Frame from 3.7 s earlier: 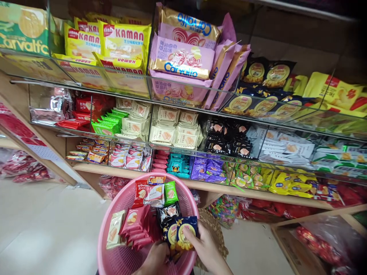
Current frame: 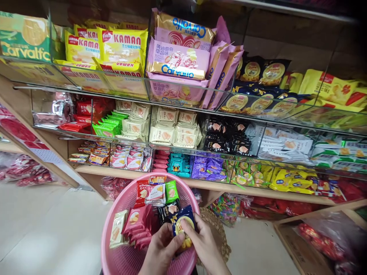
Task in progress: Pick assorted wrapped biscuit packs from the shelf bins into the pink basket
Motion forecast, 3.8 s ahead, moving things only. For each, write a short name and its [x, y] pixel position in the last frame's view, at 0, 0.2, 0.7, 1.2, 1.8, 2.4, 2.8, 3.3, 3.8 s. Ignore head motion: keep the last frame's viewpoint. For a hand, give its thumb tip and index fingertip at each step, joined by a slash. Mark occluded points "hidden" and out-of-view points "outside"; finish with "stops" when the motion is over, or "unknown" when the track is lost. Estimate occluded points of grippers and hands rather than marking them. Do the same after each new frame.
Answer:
dark blue butter cookie pack: [184, 225] [180, 230] [148, 220] [164, 223] [183, 225] [157, 249] [164, 246] [172, 242] [185, 226]
left hand: [184, 233]/[181, 236] [177, 230]/[174, 233] [148, 224]/[150, 223] unknown
right hand: [183, 219]/[180, 217] [187, 218]/[184, 220] [198, 212]/[195, 214] [199, 214]/[196, 214] [197, 216]/[195, 216] [197, 216]/[196, 216] [197, 217]/[196, 217] [198, 217]/[196, 218] [191, 222]/[191, 217]

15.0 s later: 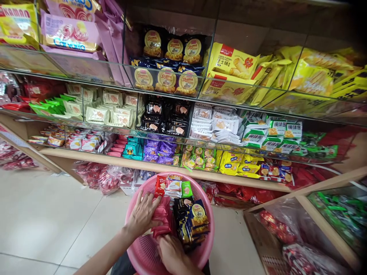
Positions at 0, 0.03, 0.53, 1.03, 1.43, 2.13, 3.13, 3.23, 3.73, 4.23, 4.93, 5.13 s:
bunch of white biscuit packs: [225, 126] [225, 126] [225, 126] [225, 126] [225, 126] [225, 126] [222, 128] [222, 127] [228, 129] [234, 133] [225, 151] [225, 154]
left hand: [161, 224]/[161, 198] [161, 224]/[161, 197] [162, 220]/[162, 195] [157, 216]/[156, 190] [170, 209]/[170, 184] [177, 214]/[179, 192] [175, 213]/[176, 193] [176, 213]/[177, 193] [179, 208]/[183, 190] [211, 147]/[218, 153] [222, 135]/[233, 144] [226, 142]/[231, 147]
right hand: [161, 245]/[156, 242] [161, 245]/[156, 242] [159, 244]/[156, 240] [161, 253]/[156, 247] [228, 156]/[226, 138] [226, 140]/[226, 114] [225, 140]/[222, 126] [225, 139]/[224, 127] [231, 138]/[232, 125] [234, 141]/[236, 126] [234, 153]/[226, 145] [233, 152]/[222, 147]

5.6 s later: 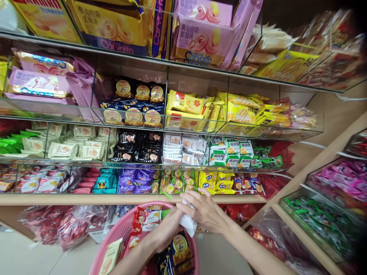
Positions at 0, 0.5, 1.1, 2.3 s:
bunch of white biscuit packs: [188, 219] [158, 238] [172, 243] outside
left hand: [188, 205]/[193, 209] [152, 230]/[166, 233] [159, 238]/[173, 270] outside/[164, 265]
right hand: [191, 208]/[177, 205] [186, 238]/[180, 209] [181, 228]/[171, 229] [169, 254]/outside

